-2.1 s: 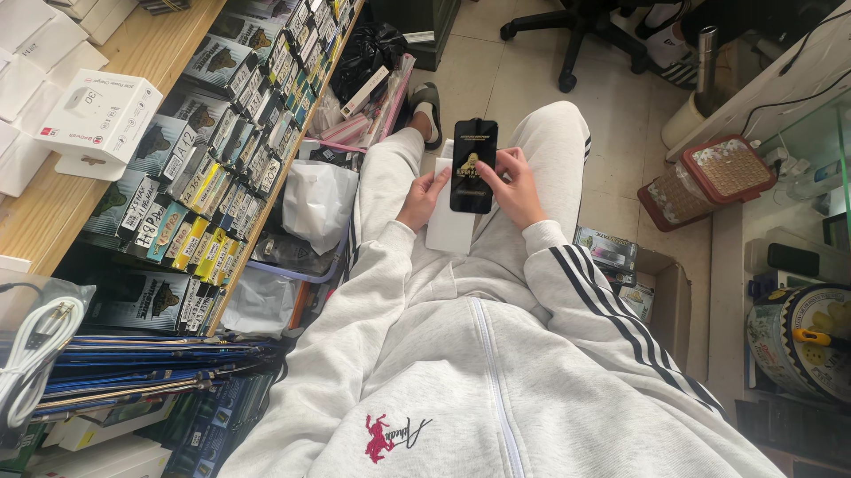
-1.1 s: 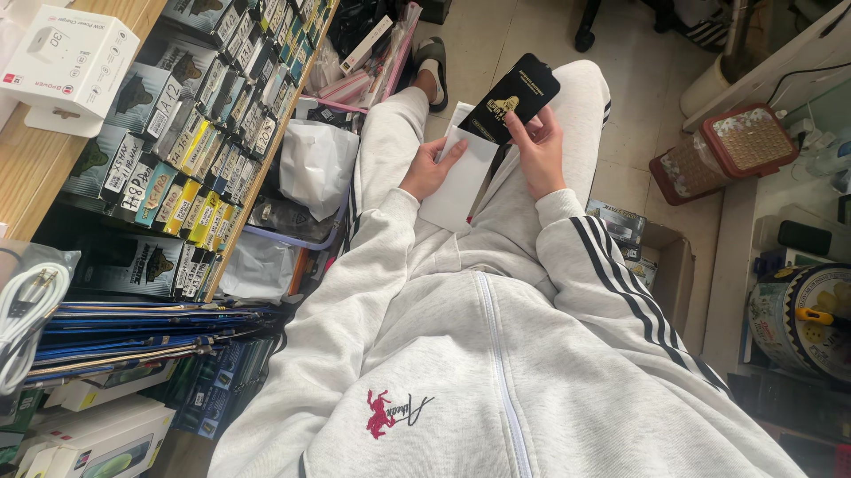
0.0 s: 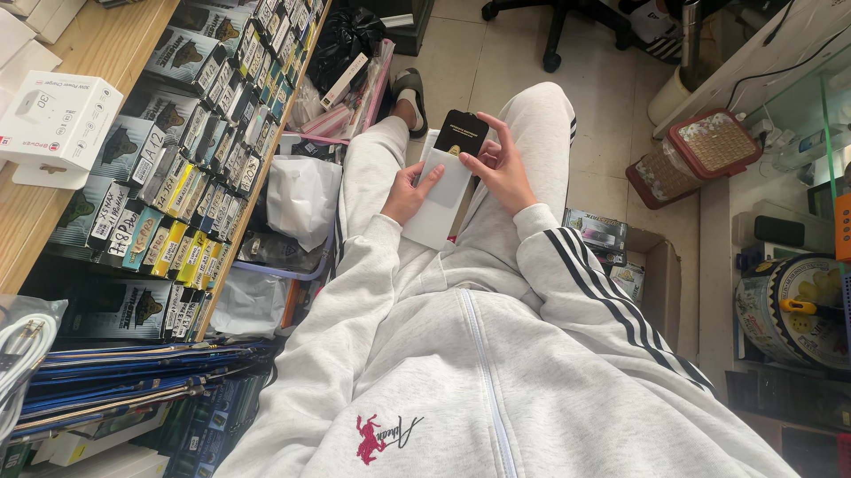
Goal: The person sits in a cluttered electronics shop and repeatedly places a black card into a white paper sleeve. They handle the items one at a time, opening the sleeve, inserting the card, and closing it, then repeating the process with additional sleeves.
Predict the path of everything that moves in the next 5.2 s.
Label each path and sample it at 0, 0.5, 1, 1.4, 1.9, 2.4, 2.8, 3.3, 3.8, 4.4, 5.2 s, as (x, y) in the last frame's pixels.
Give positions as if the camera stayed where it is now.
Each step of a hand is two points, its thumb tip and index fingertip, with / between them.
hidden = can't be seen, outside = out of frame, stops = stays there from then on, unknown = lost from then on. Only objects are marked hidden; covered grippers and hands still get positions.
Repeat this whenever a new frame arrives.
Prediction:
white paper sleeve: (437, 199) (449, 173) (594, 133) (655, 252) (599, 309) (598, 285) hidden hidden hidden hidden hidden
white paper sleeve: hidden (428, 154) (442, 185) (452, 190) (455, 192) (449, 189) (440, 178) (443, 179) (449, 180) (450, 182) (439, 196)
black card with gold logo: hidden hidden hidden hidden hidden hidden hidden hidden (464, 134) (493, 125) (470, 144)
left hand: (441, 169)/(446, 172) (440, 168)/(446, 171) (436, 168)/(451, 177) (451, 180)/(461, 189) (454, 185)/(462, 189) (446, 189)/(454, 178) (438, 178)/(419, 139) (437, 175)/(436, 158) (444, 179)/(445, 175) (439, 176)/(439, 176) (433, 170)/(442, 170)
right hand: (461, 159)/(480, 114) (467, 154)/(471, 131) (639, 119)/(646, 112) (682, 260)/(690, 259) (609, 320)/(618, 318) (642, 146)/(649, 138) (467, 128)/(462, 123) (465, 138)/(461, 141) (476, 129)/(473, 137) (521, 111)/(514, 105) (487, 121)/(499, 105)

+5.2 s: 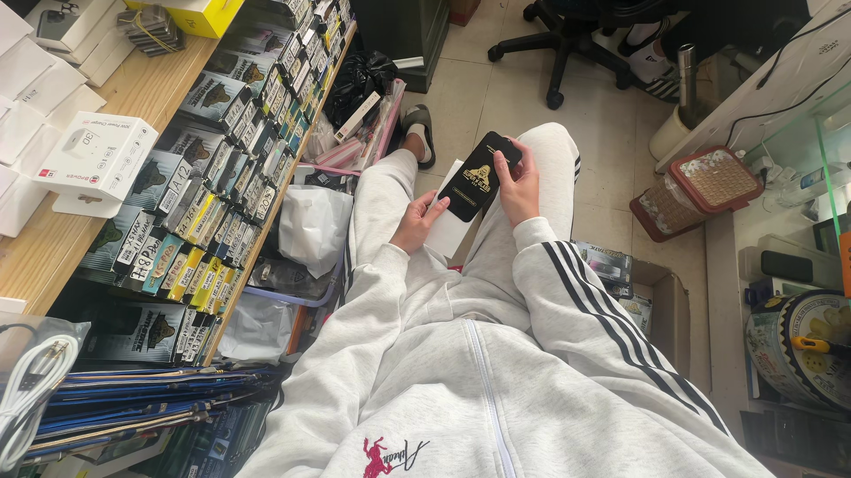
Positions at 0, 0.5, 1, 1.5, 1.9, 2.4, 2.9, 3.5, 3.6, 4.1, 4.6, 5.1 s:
white paper sleeve: (448, 223) (438, 213) (444, 221) (439, 217) (444, 220) (442, 216) (440, 212) (431, 206) (433, 206) (444, 218) stops
black card with gold logo: (479, 175) (461, 163) (471, 174) (465, 165) (470, 174) (466, 163) (463, 164) (447, 152) (448, 151) (470, 172) (467, 167) (472, 175)
left hand: (443, 198)/(452, 199) (431, 189)/(438, 189) (440, 196)/(444, 191) (434, 193)/(441, 192) (441, 196)/(447, 196) (435, 192)/(442, 189) (434, 189)/(441, 191) (421, 182)/(429, 186) (421, 182)/(430, 187) (438, 193)/(446, 193) (435, 192)/(442, 192) (442, 197)/(449, 197)
right hand: (496, 154)/(506, 139) (449, 200)/(436, 175) (483, 163)/(501, 130) (451, 197)/(436, 180) (479, 165)/(494, 131) (451, 195)/(438, 176) (459, 180)/(463, 142) (446, 207)/(433, 202) (449, 200)/(435, 198) (484, 162)/(506, 128) (448, 210)/(435, 182) (485, 160)/(501, 128)

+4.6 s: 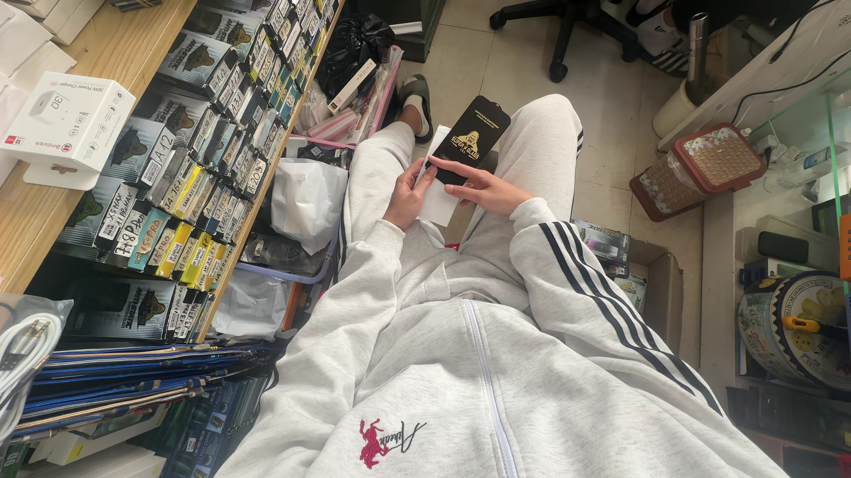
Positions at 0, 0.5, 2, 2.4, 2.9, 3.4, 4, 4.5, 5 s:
white paper sleeve: (440, 193) (444, 196) (447, 196) (451, 221) (447, 193) (450, 198) (446, 188) (441, 188) (438, 185)
black card with gold logo: (468, 141) (474, 150) (471, 142) (457, 161) (491, 119) (483, 115) (487, 104) (463, 124) (457, 128)
right hand: (447, 187)/(434, 157) (487, 134)/(506, 100) (480, 141)/(479, 124) (464, 158)/(459, 145) (502, 124)/(504, 111) (491, 131)/(495, 112) (495, 121)/(497, 108) (473, 137)/(469, 126) (468, 142)/(490, 98)

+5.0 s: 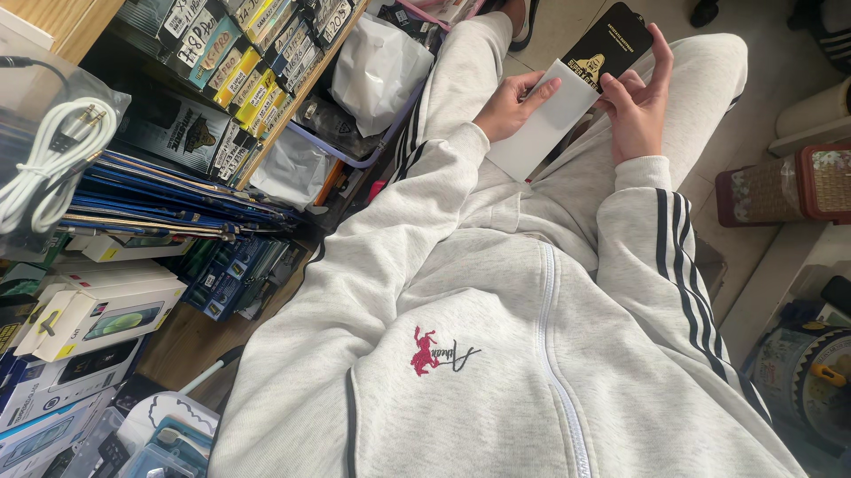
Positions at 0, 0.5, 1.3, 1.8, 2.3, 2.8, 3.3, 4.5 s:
white paper sleeve: (543, 121) (542, 120) (544, 117) (617, 108) (639, 233) (651, 302) (633, 294) (640, 295)
left hand: (557, 84)/(566, 85) (555, 80)/(565, 83) (554, 78)/(562, 87) (545, 91)/(555, 109) (562, 122)/(559, 130) (559, 126)/(556, 134) (556, 127)/(550, 133) (560, 132)/(555, 138)
right hand: (603, 80)/(654, 33) (600, 79)/(615, 48) (580, 93)/(581, 77) (682, 97)/(683, 93) (817, 251)/(819, 249) (673, 314)/(679, 316) (634, 325)/(659, 331) (644, 303)/(660, 308)

